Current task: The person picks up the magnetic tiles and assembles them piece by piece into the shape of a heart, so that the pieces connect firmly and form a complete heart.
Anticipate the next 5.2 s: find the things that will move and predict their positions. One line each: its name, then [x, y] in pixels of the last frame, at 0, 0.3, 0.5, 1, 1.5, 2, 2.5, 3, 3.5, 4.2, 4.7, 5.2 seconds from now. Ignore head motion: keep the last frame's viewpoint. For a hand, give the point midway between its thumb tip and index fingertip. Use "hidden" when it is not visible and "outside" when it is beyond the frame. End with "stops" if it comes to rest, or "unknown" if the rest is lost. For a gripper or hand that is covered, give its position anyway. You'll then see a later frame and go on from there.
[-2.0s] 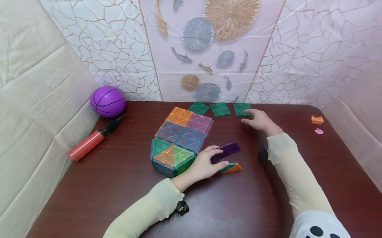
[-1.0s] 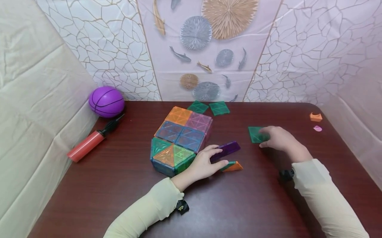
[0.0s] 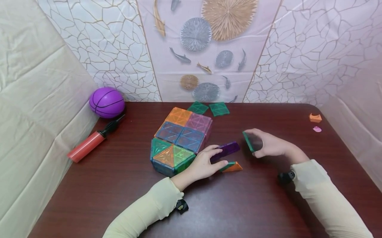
purple trapezoid tile panel: [225, 151] [224, 150] [224, 149] [225, 150] [227, 148] [227, 147] [227, 149] [233, 151] [240, 152] stops
red, green and orange trapezoid tile panel: [229, 167] [228, 167] [228, 167] [229, 166] [231, 166] [229, 168] [230, 170] [235, 173] [243, 175] [241, 175] [244, 175] [244, 175]
green square magnetic tile: [248, 143] [245, 148] [243, 149] [243, 152] [243, 153] [243, 155] [243, 158] [250, 160] [259, 164] stops
left hand: [228, 155] [228, 155] [228, 155] [229, 157] [230, 154] [227, 151] [227, 152] [234, 154] [236, 154] [197, 139] [161, 133] [162, 136]
right hand: [251, 142] [247, 148] [246, 150] [245, 151] [244, 153] [243, 154] [243, 157] [250, 160] [259, 163] [261, 163] [246, 134] [206, 145]

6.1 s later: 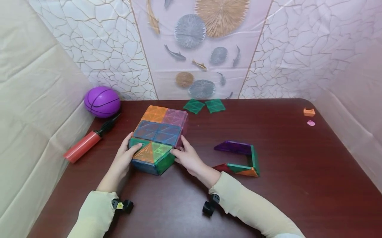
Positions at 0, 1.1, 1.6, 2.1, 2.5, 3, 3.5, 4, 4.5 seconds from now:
large multicolored magnetic tile box: [158, 138] [145, 135] stops
green square magnetic tile: [194, 106] [194, 106] [194, 106] [194, 106] [196, 108] [200, 123] [202, 124] [210, 125] [238, 146]
left hand: [141, 136] [143, 119] [194, 113] [203, 113] [205, 117] [207, 128] [204, 125] [211, 125] [237, 144]
right hand: [181, 142] [196, 141] [256, 153] [259, 160] [258, 160] stops

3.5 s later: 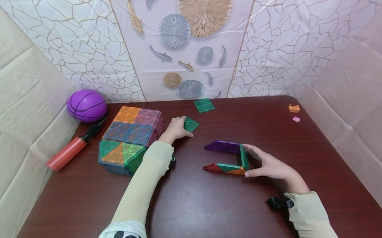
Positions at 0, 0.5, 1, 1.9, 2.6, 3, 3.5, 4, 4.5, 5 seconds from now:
green square magnetic tile: [190, 124] [198, 125] [226, 146] [229, 154] stops
green square magnetic tile: [204, 105] [204, 105] [204, 105] [204, 105] [204, 105] [204, 105] [205, 107] [198, 124] [202, 124] [195, 135]
left hand: [193, 125] [200, 125] [226, 143] [230, 152] [229, 140] [214, 118] [209, 121] [204, 130] [206, 125] [201, 132]

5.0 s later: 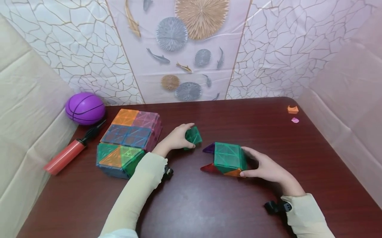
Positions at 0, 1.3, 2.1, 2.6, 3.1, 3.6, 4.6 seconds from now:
purple trapezoid tile panel: [209, 149] hidden hidden [206, 136] [206, 138] [205, 139] [198, 140]
green square magnetic tile: [244, 159] [244, 159] [229, 146] [225, 144] [223, 144] [222, 144] hidden
green square magnetic tile: [227, 155] [227, 155] [213, 146] [209, 152] [207, 154] stops
green square magnetic tile: [193, 137] [204, 155] [195, 145] [191, 145] [187, 146] [187, 146] [184, 152]
left hand: [199, 134] [213, 154] [205, 143] [197, 138] [196, 139] [195, 140] [189, 145]
right hand: [243, 159] [240, 159] [228, 146] [225, 139] [225, 138] [224, 139] [218, 138]

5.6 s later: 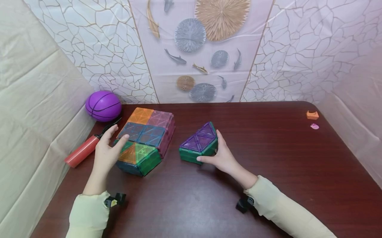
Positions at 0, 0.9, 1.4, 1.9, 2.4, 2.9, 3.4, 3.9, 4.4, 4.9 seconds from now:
large multicolored magnetic tile box: [145, 140] [143, 140] [143, 140] [143, 140] [159, 142] [187, 142] [188, 142] [189, 141] [190, 141] [202, 142]
purple trapezoid tile panel: [200, 139] [180, 134] [177, 133] [175, 131] [190, 125] [204, 117] [205, 116] [205, 115] [203, 115] [193, 113]
green square magnetic tile: [209, 151] [191, 143] [188, 141] [187, 137] [202, 131] hidden hidden hidden hidden hidden
green square magnetic tile: [190, 156] [174, 155] [171, 153] [171, 151] [193, 145] [217, 126] [218, 125] [218, 125] [217, 123] hidden
left hand: [129, 129] [127, 132] [128, 131] [129, 129] [145, 140] [175, 153] [165, 140] [161, 127] [166, 130] [181, 150]
right hand: [212, 141] [190, 136] [187, 135] [187, 133] [204, 129] [221, 118] [229, 124] [219, 154] [221, 155] [236, 128]

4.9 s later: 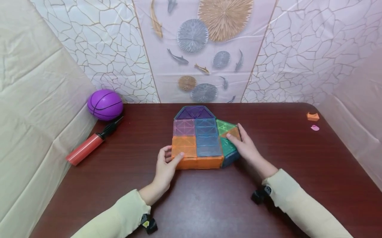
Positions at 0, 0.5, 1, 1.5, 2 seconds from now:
purple trapezoid tile panel: [195, 112] [192, 115] [194, 114] [187, 117] [183, 122]
left hand: [182, 149] [191, 153] [176, 121] [182, 127] [181, 134]
right hand: [237, 128] [240, 119] [246, 135] [243, 132] [242, 131]

